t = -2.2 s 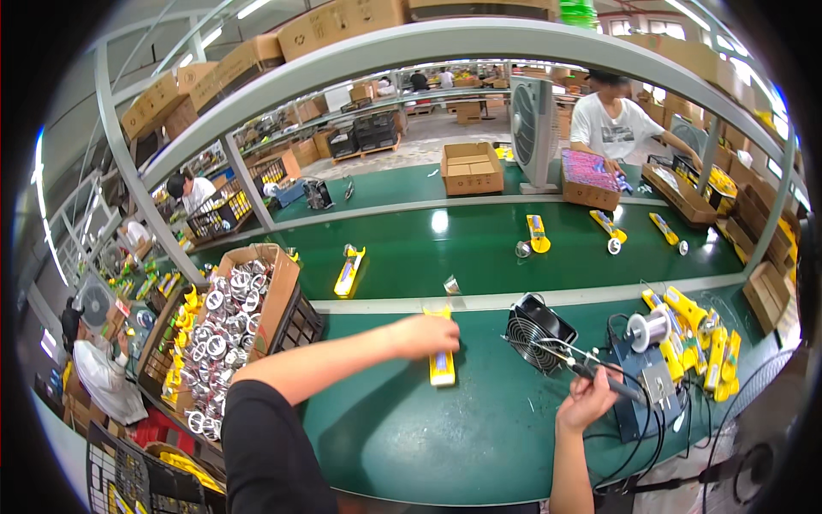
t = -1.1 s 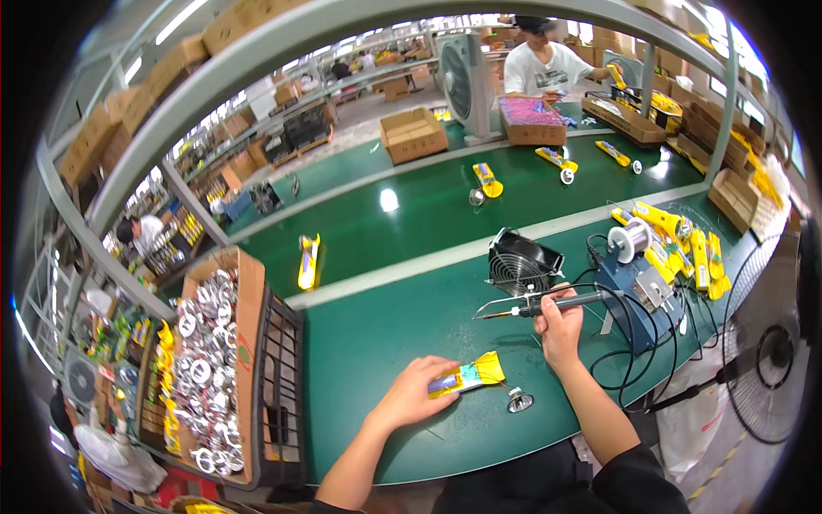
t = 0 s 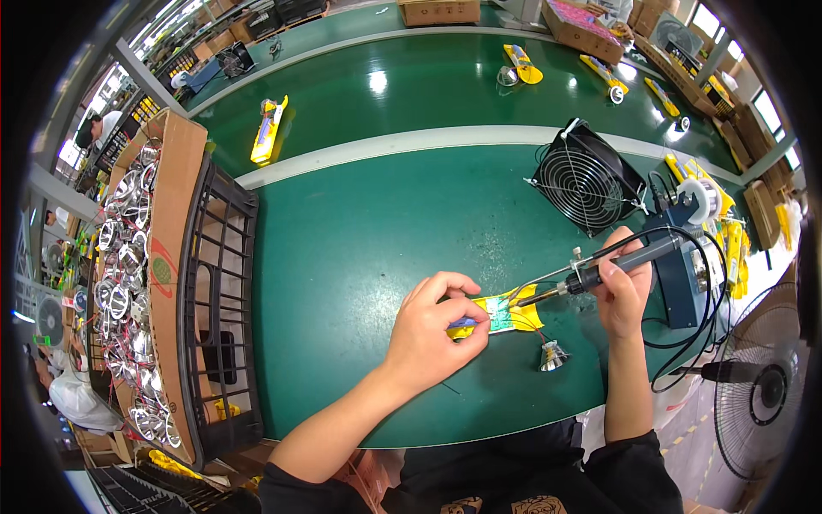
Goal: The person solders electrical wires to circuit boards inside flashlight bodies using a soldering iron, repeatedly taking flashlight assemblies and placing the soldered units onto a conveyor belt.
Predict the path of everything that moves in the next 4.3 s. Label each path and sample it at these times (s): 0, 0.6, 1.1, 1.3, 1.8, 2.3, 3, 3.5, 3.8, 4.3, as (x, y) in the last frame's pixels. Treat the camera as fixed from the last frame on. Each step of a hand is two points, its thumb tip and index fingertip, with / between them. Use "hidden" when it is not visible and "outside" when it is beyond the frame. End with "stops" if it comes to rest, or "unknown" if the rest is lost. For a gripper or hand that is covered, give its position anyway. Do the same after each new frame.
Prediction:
soldering iron with grey handle: (601, 272) (586, 277) (583, 276) (583, 277) (581, 278) (590, 278) (603, 258) stops
left hand: (479, 324)/(480, 318) (478, 322)/(478, 316) (478, 323)/(477, 317) (478, 322)/(477, 316) (477, 322)/(477, 316) (477, 322)/(477, 316) (406, 345)/(405, 334) (430, 350)/(433, 343) (450, 319)/(448, 318) (470, 325)/(469, 319)
right hand: (608, 261)/(610, 258) (586, 270)/(590, 265) (585, 271)/(588, 263) (584, 270)/(588, 263) (582, 272)/(588, 265) (591, 270)/(594, 263) (611, 245)/(607, 242) (616, 239)/(613, 234) (618, 237)/(618, 233) (617, 242)/(613, 238)

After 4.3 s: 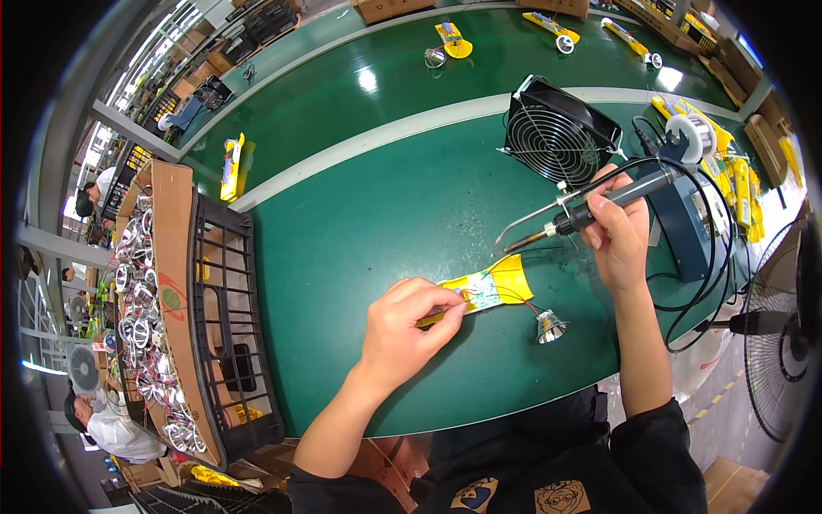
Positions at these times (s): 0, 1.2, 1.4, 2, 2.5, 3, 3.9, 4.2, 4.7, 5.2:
soldering iron with grey handle: (590, 212) (567, 233) (566, 235) (565, 234) (578, 222) (580, 213) (615, 214) (611, 218) (590, 250) (593, 226)
yellow flashlight assembly: (462, 294) (464, 293) (463, 293) (462, 294) (462, 294) (459, 293) (306, 120) (293, 125) (275, 141) (275, 141)
yellow flashlight assembly: (452, 40) (452, 40) (452, 40) (452, 40) (452, 40) (452, 40) (452, 40) (452, 40) (453, 2) (538, 26)
right hand: (596, 197)/(594, 194) (562, 234)/(563, 220) (560, 232)/(563, 219) (561, 234)/(562, 221) (577, 215)/(576, 207) (583, 201)/(580, 197) (619, 201)/(621, 203) (595, 208)/(603, 209) (558, 236)/(574, 231) (559, 206)/(571, 205)

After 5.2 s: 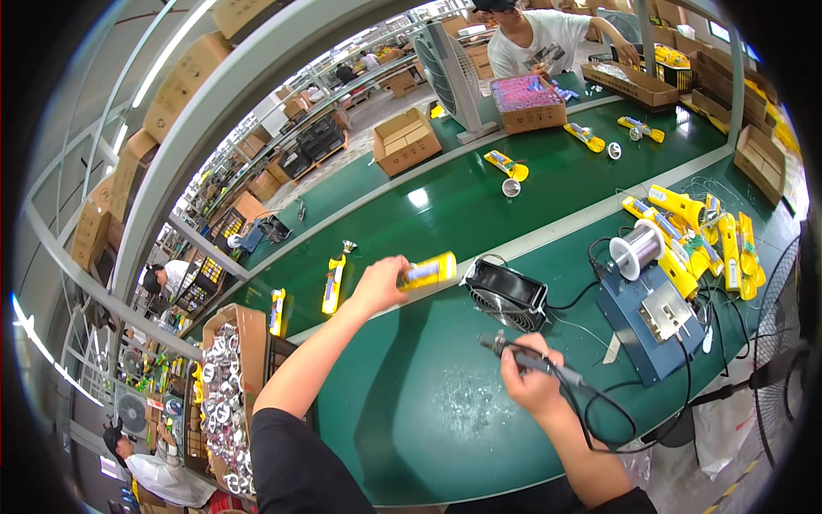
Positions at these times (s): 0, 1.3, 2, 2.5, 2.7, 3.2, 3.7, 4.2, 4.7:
soldering iron with grey handle: (534, 362) (560, 330) (554, 341) (526, 368) (514, 379) (506, 384) stops
yellow flashlight assembly: (423, 274) (441, 429) (445, 425) stops
left hand: (405, 294)/(405, 271) (454, 436)/(459, 404) (452, 424)/(450, 421) (450, 431)/(446, 429) stops
right hand: (505, 352)/(514, 350) (558, 317)/(566, 320) (557, 327)/(558, 328) (522, 357)/(535, 351) (510, 371)/(527, 365) (500, 373)/(516, 367) stops

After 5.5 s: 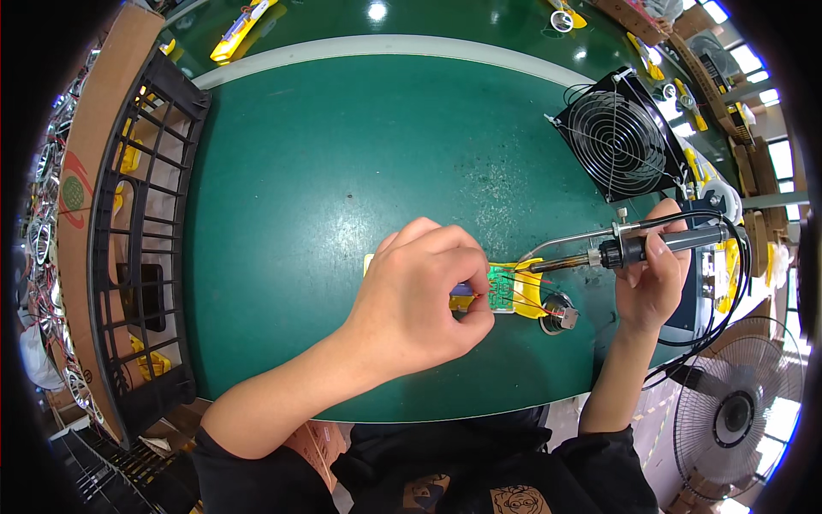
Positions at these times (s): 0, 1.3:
soldering iron with grey handle: (633, 249) (644, 212)
left hand: (469, 293)/(466, 292) (353, 312)/(393, 292)
right hand: (656, 236)/(651, 233) (656, 198)/(655, 202)

